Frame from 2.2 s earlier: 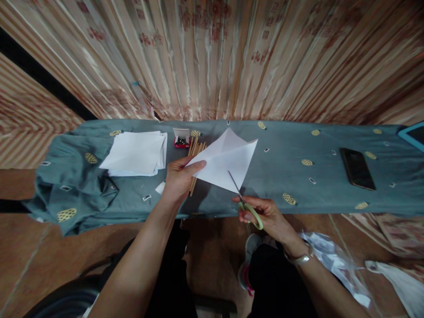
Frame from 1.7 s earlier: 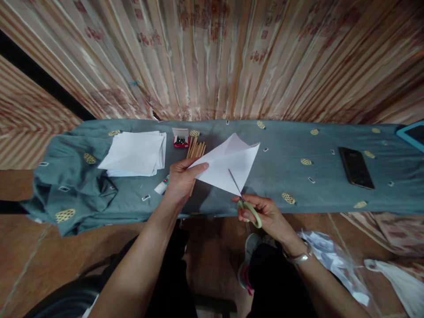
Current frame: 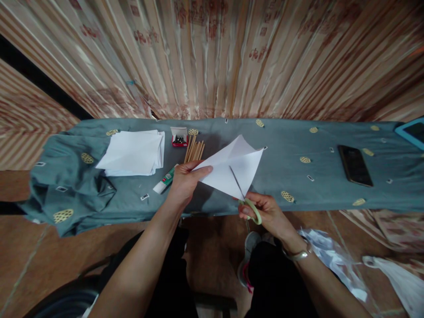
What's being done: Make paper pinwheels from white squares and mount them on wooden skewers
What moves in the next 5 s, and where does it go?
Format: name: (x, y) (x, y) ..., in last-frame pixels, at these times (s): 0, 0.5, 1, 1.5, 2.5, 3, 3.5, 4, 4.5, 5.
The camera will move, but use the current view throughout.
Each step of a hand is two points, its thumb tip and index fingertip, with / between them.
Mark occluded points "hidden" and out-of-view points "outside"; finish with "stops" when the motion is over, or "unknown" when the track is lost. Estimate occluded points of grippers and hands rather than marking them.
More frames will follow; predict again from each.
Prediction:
creased white paper square: (232, 165) (230, 167) (230, 171) (243, 195) (241, 162) (211, 142) (216, 146) (220, 149) stops
green-handled scissors: (244, 199) (243, 202) (303, 176) (279, 179) (285, 164) (246, 197) (240, 205) (239, 203) stops
left hand: (214, 168)/(211, 162) (211, 166)/(209, 160) (214, 169)/(210, 162) (235, 187)/(231, 178) (237, 185)/(236, 178) (218, 163)/(207, 151) (225, 166)/(214, 152) (228, 169)/(221, 157) stops
right hand: (240, 208)/(240, 214) (240, 212)/(231, 207) (283, 192)/(286, 174) (265, 187)/(269, 170) (264, 168)/(268, 169) (241, 205)/(234, 196) (235, 215)/(228, 212) (236, 212)/(228, 208) stops

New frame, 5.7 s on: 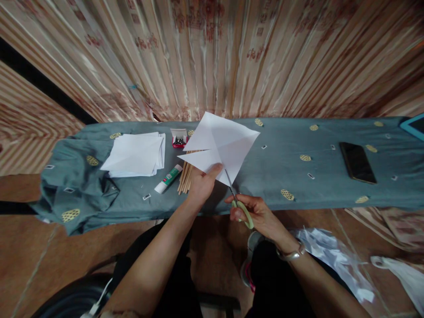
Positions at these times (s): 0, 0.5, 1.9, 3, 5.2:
creased white paper square: (218, 148) (217, 148) (221, 150) (226, 153) (209, 147)
green-handled scissors: (237, 201) (234, 199) (235, 199) (237, 197) (249, 204)
left hand: (221, 165)/(219, 159) (220, 165)/(219, 157) (224, 167)/(221, 161) (229, 170)/(227, 166) (211, 162)/(207, 159)
right hand: (233, 211)/(226, 206) (230, 212)/(225, 205) (229, 209)/(226, 204) (230, 206)/(228, 201) (246, 222)/(239, 211)

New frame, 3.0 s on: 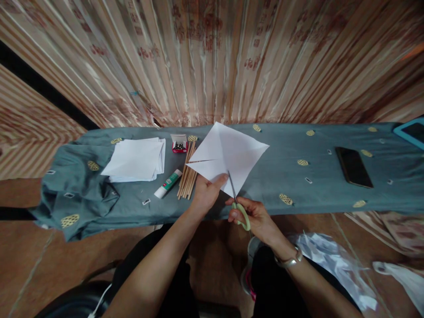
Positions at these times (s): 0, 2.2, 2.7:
creased white paper square: (225, 158) (209, 153) (244, 184)
green-handled scissors: (236, 202) (248, 209) (284, 176)
left hand: (228, 175)/(226, 171) (211, 167)/(207, 164) (232, 198)/(230, 198)
right hand: (230, 211)/(227, 206) (245, 227)/(238, 216) (274, 184)/(269, 177)

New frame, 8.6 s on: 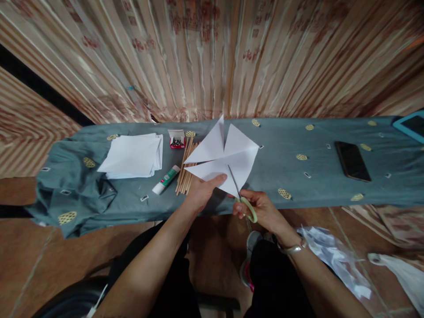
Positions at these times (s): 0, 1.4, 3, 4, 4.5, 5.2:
creased white paper square: (225, 158) (225, 158) (211, 149) (249, 168) (208, 149) (215, 151)
green-handled scissors: (240, 196) (240, 195) (250, 208) (287, 165) (250, 191) (238, 201)
left hand: (227, 175)/(220, 162) (228, 177)/(222, 166) (216, 168)/(210, 157) (241, 186)/(242, 182) (214, 164)/(206, 155) (218, 166)/(207, 154)
right hand: (233, 209)/(232, 206) (232, 206)/(240, 208) (246, 221)/(243, 217) (265, 172)/(269, 167) (241, 198)/(238, 194) (232, 207)/(229, 210)

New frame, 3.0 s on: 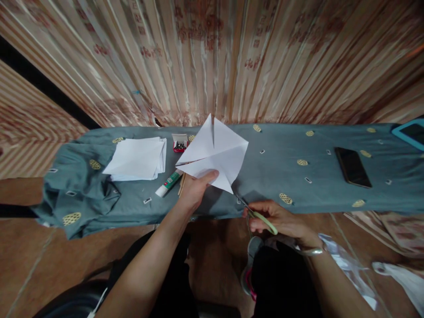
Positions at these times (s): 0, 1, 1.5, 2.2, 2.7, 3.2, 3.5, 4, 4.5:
creased white paper square: (215, 154) (251, 173) (212, 153) (218, 155) (219, 156) (218, 155) (218, 155) (217, 155) (221, 159)
green-handled scissors: (252, 212) (288, 170) (253, 195) (240, 204) (239, 204) stops
left hand: (219, 172)/(213, 161) (244, 190)/(245, 186) (217, 168)/(209, 159) (221, 170)/(210, 158) (222, 171)/(211, 158) (222, 171)/(210, 160) (222, 170)/(211, 158) (220, 170)/(212, 160) (225, 174)/(216, 163)
right hand: (249, 225)/(246, 221) (267, 176)/(271, 172) (244, 202)/(240, 198) (235, 210)/(232, 214) (233, 210)/(231, 214) stops

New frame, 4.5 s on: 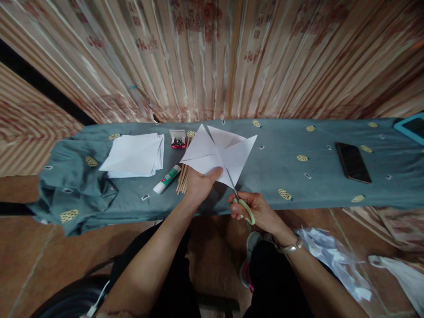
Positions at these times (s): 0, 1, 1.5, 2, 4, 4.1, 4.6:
creased white paper square: (219, 155) (221, 156) (224, 159) (226, 159) hidden (218, 156) (235, 173)
green-handled scissors: (237, 197) (239, 196) (239, 195) (241, 195) (261, 201) (276, 192) (279, 171)
right hand: (229, 209)/(230, 208) (229, 208)/(231, 207) (228, 207)/(229, 204) (230, 205)/(230, 204) (251, 211)/(253, 201) (264, 200)/(269, 189) (277, 179)/(292, 166)

